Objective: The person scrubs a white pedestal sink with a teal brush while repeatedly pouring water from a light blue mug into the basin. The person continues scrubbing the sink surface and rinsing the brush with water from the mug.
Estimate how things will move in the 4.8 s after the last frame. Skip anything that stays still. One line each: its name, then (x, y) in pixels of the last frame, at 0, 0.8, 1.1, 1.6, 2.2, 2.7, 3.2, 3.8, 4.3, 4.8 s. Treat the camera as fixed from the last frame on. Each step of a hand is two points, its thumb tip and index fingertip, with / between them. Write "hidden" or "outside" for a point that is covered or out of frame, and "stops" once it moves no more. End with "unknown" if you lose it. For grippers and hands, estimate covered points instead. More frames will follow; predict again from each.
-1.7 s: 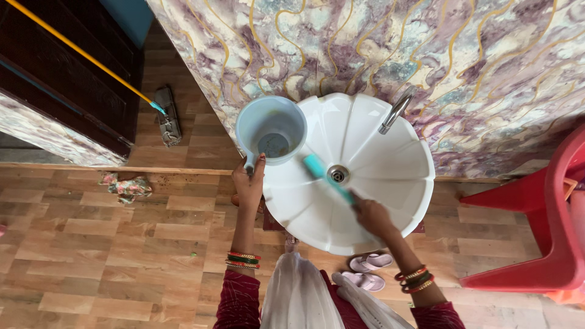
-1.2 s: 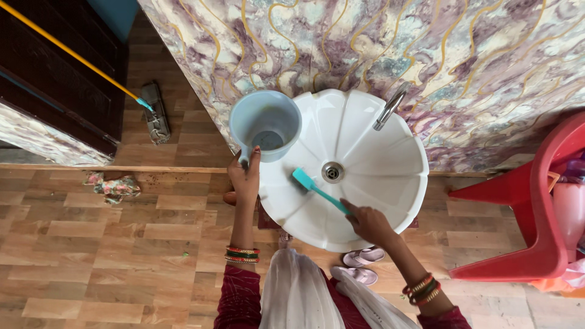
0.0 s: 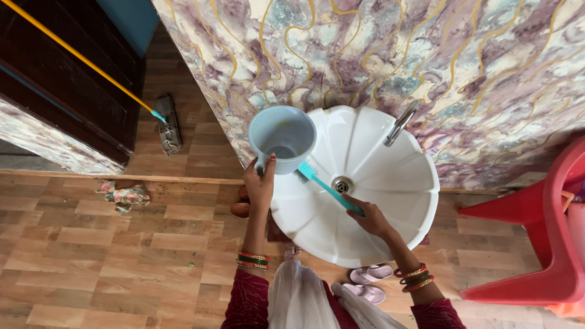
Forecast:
light blue plastic mug: (282, 139) (282, 139) (283, 138) (289, 134) (286, 132) (286, 132) (289, 138) (300, 156) (307, 153) (314, 150)
teal scrub brush: (327, 188) (361, 170) (327, 192) (336, 186) (340, 205) (360, 207) (367, 214) (335, 207) (340, 198) (355, 186)
left hand: (273, 156)/(272, 156) (273, 157)/(271, 156) (272, 156)/(269, 155) (281, 154)/(275, 153) (279, 154)/(275, 154) (278, 158)/(274, 158) (280, 167)/(276, 164) (285, 176)/(275, 168) (290, 177)/(281, 174) (292, 174)/(284, 169)
right hand: (350, 212)/(348, 193) (369, 200)/(373, 184) (351, 219)/(348, 200) (356, 218)/(355, 199) (365, 231)/(361, 213) (387, 236)/(382, 218) (393, 240)/(387, 221) (366, 227)/(359, 209) (359, 218)/(355, 200) (366, 210)/(367, 191)

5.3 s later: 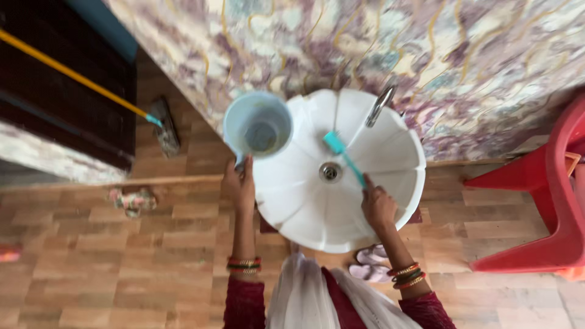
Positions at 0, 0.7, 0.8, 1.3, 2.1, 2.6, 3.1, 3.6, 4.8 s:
light blue plastic mug: (258, 126) (260, 124) (261, 123) (254, 121) (263, 131) (276, 123) (274, 122) (274, 122) (268, 121)
teal scrub brush: (347, 160) (366, 158) (355, 162) (356, 159) (345, 162) (357, 162) (362, 159) (329, 169) (326, 165)
left hand: (249, 159)/(246, 159) (254, 154)/(246, 154) (255, 155)/(246, 150) (246, 152)/(239, 150) (263, 164)/(251, 166) (271, 150)/(260, 151) (270, 151)/(258, 151) (269, 151)/(258, 150) (264, 148)/(254, 149)
right hand: (365, 193)/(366, 175) (372, 192)/(377, 174) (365, 194)/(367, 176) (368, 192)/(372, 174) (358, 196)/(359, 176) (367, 195)/(371, 176) (371, 190)/(376, 173) (352, 195)/(349, 178) (348, 192)/(347, 174)

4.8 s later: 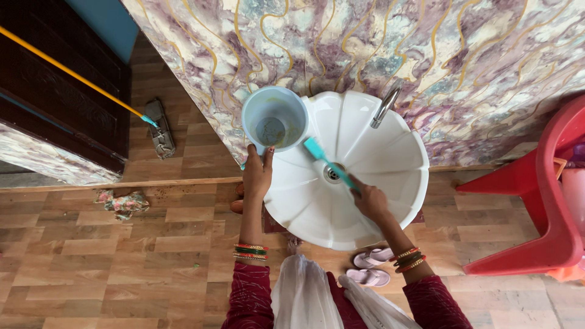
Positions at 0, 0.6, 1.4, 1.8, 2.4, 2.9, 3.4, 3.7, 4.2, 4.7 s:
light blue plastic mug: (275, 121) (273, 119) (268, 119) (265, 117) (265, 117) (265, 116) (264, 118) (262, 114) (219, 89) (244, 103)
teal scrub brush: (330, 164) (338, 168) (366, 164) (356, 180) (378, 183) (369, 189) (359, 177) (339, 175) (367, 178) (353, 175)
left hand: (272, 147)/(261, 148) (271, 147)/(260, 149) (268, 146)/(257, 150) (265, 146)/(255, 149) (265, 146)/(255, 149) (266, 145)/(256, 149) (265, 148)/(256, 151) (259, 145)/(250, 145) (212, 115)/(209, 123) (236, 119)/(230, 123)
right hand: (352, 191)/(350, 174) (360, 194)/(358, 176) (375, 198)/(380, 180) (377, 206)/(375, 189) (398, 210)/(397, 193) (395, 214)/(392, 196) (385, 203)/(382, 185) (364, 197)/(361, 179) (390, 202)/(388, 186) (375, 202)/(374, 186)

